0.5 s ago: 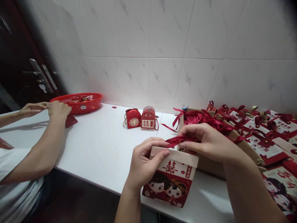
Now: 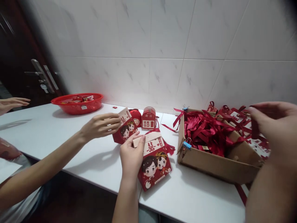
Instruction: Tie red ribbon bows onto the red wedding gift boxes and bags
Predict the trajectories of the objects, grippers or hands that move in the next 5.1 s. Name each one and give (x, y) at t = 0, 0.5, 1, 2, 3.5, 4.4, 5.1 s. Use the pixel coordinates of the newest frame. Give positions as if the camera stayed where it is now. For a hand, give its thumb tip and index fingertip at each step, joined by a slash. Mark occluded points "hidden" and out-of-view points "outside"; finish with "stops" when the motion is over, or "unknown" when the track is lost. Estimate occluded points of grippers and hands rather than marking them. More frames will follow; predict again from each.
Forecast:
red and cream gift box with cartoon couple: (154, 161) (158, 172) (162, 169) (162, 145) (155, 165) (158, 160) (164, 173)
dark red handle strap: hidden hidden hidden hidden (146, 167) (154, 173) (155, 156)
left hand: (145, 135)/(143, 136) (155, 140)/(154, 143) (160, 144)/(162, 145) (183, 156)/(181, 162) (141, 156)/(144, 150) (162, 163)/(166, 159) (164, 159)/(160, 153)
right hand: (240, 113)/(237, 111) (177, 153)/(178, 151) (167, 151)/(166, 153) (169, 129)/(179, 133) (168, 168)/(169, 170) (172, 167)/(168, 172) (171, 153)/(167, 149)

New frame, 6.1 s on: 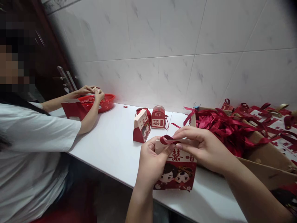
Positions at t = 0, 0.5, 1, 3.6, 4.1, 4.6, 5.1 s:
red and cream gift box with cartoon couple: (176, 166) (173, 161) (175, 155) hidden hidden hidden hidden
red and cream gift box with cartoon couple: (142, 126) (142, 126) (142, 126) (142, 122) (144, 128) (160, 140) (159, 140)
cardboard box of red ribbons: (233, 146) (233, 146) (233, 146) (233, 146) (227, 139) (234, 145) (219, 140)
left hand: (176, 146)/(174, 141) (172, 143)/(170, 138) (172, 144)/(171, 140) (142, 125)/(131, 122) (134, 126)/(133, 126) (154, 139)/(153, 140) (152, 139)/(152, 141)
right hand: (176, 145)/(171, 145) (174, 142)/(168, 139) (178, 143)/(177, 142) (275, 96)/(271, 91) (216, 152)/(212, 155) (207, 169)/(206, 172) (211, 164)/(213, 137)

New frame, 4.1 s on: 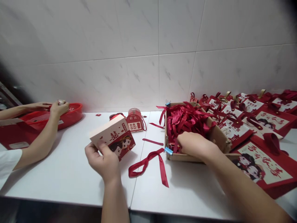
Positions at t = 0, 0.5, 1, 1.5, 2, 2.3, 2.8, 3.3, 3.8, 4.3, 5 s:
red and cream gift box with cartoon couple: (115, 139) (135, 148) (134, 148) (134, 148) (144, 152) (148, 149) (145, 150) stops
gold handle strap: hidden hidden hidden hidden (178, 115) (179, 115) (185, 115) (171, 121) (160, 127) (149, 127) (158, 129)
cardboard box of red ribbons: (193, 132) (198, 136) (187, 134) (184, 132) (187, 132) stops
left hand: (100, 141)/(100, 142) (126, 150)/(126, 151) (123, 150)/(125, 152) (121, 151)/(124, 152) (133, 148)/(133, 148) (146, 148)/(131, 139) (177, 126)/(180, 126) (160, 143)/(158, 140) (151, 149)/(146, 156) (153, 156)/(136, 153) (142, 159)/(140, 153)
right hand: (186, 146)/(184, 149) (180, 164)/(181, 166) (184, 157)/(184, 131) (179, 128)/(179, 127) (185, 103)/(185, 102) (186, 101)/(187, 100) (190, 101)/(191, 99) (178, 116)/(179, 108) (146, 153)/(142, 151) (144, 158)/(138, 158) (143, 152)/(142, 154)

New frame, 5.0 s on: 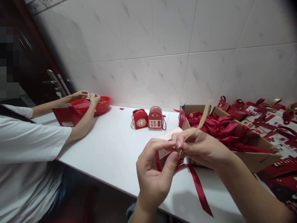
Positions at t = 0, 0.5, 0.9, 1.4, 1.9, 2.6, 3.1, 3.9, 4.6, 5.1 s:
red and cream gift box with cartoon couple: (169, 147) (169, 147) (169, 147) (169, 147) (169, 147) (172, 154) (175, 156) (183, 166) (185, 192) (178, 179)
gold handle strap: (199, 126) (204, 127) (232, 138) (239, 183) (251, 172) (233, 153) (231, 158) (216, 134) (165, 159) (175, 152)
left hand: (175, 154)/(177, 147) (176, 154)/(174, 153) (181, 164)/(182, 166) (180, 166)/(186, 170) (166, 148)/(159, 139) (160, 141)/(156, 139) (162, 144)/(159, 142) (168, 148)/(155, 135) (159, 150)/(163, 148) (162, 154)/(154, 137)
right hand: (180, 147)/(180, 149) (178, 150)/(177, 147) (189, 168)/(183, 163) (193, 172)/(196, 173) (203, 160)/(198, 154) (180, 144)/(180, 143) (178, 144)/(177, 143) (173, 146)/(181, 140) (167, 179)/(171, 170) (177, 169)/(178, 168)

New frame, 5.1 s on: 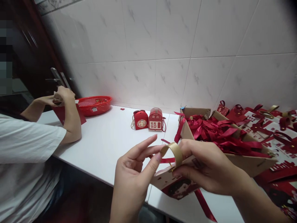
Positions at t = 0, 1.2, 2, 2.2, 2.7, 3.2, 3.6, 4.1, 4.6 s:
red and cream gift box with cartoon couple: (177, 178) (174, 171) (169, 160) (168, 161) (167, 160) (172, 161) (170, 162) (172, 167) (174, 167)
gold handle strap: (175, 152) (197, 162) (205, 171) (205, 172) (200, 167) (191, 152) (174, 138) (179, 144) (178, 145)
left hand: (162, 153)/(156, 136) (174, 172)/(163, 144) (169, 169)/(163, 145) (169, 169)/(168, 154) (166, 170)/(170, 175) (166, 157)/(158, 139) (163, 148)/(159, 140) (168, 150)/(164, 139) (168, 151)/(167, 140)
right hand: (177, 168)/(178, 167) (187, 163)/(190, 164) (186, 166)/(195, 177) (186, 170)/(197, 178) (181, 169)/(176, 164) (181, 153)/(180, 155) (171, 145)/(167, 130) (168, 151)/(169, 149) (172, 151)/(168, 148)

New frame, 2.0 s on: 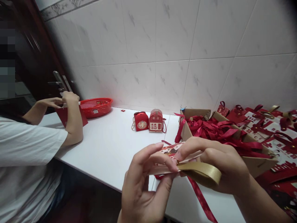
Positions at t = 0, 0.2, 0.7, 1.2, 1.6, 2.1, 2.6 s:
red and cream gift box with cartoon couple: (169, 161) (169, 162) (167, 162) (172, 162) (171, 163) (173, 169) (175, 169)
gold handle strap: (204, 172) (205, 173) (199, 168) (191, 153) (175, 139) (179, 145) (178, 146)
left hand: (170, 170)/(163, 146) (169, 170)/(167, 155) (166, 171)/(170, 175) (167, 159)/(158, 141) (164, 149)/(160, 141) (169, 151)/(164, 140) (169, 153)/(168, 141)
right hand: (185, 167)/(195, 177) (186, 171)/(196, 178) (181, 170)/(176, 165) (181, 154)/(180, 156) (171, 147)/(167, 132) (169, 152)/(170, 150) (172, 153)/(168, 150)

